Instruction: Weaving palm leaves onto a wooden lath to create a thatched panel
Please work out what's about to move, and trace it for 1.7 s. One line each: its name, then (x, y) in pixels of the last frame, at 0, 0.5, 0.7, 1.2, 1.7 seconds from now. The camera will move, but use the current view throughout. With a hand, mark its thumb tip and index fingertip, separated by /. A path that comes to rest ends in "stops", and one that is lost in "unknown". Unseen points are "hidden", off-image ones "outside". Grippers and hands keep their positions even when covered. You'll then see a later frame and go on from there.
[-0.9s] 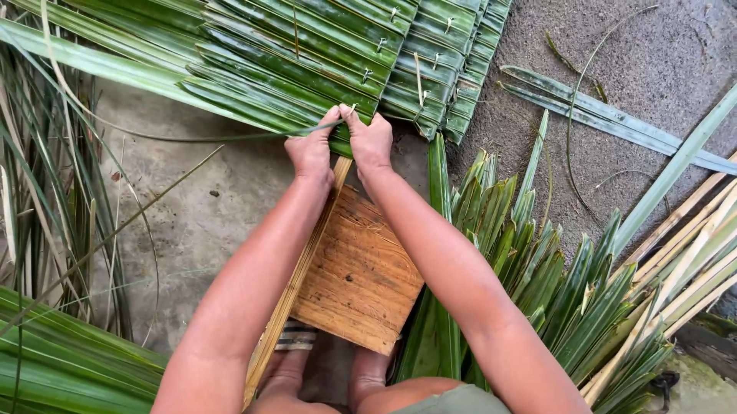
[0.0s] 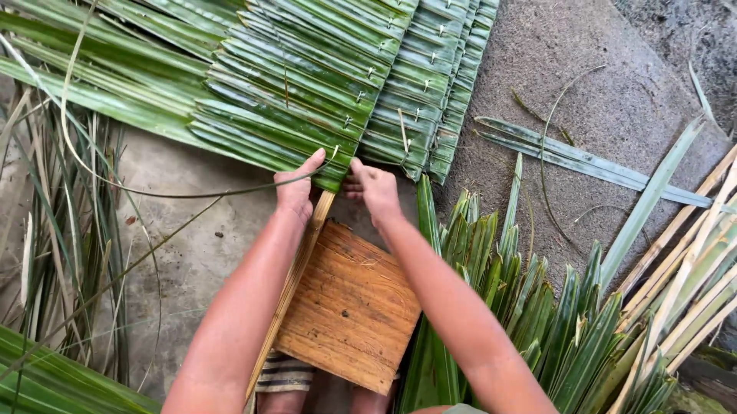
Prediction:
thin palm stitching strip: (132, 191) (129, 217) (126, 196) (123, 210) (130, 199)
left hand: (333, 147)/(314, 151) (333, 156)/(318, 164) (340, 159)/(322, 163) (339, 167)/(321, 167) (336, 161)/(323, 168)

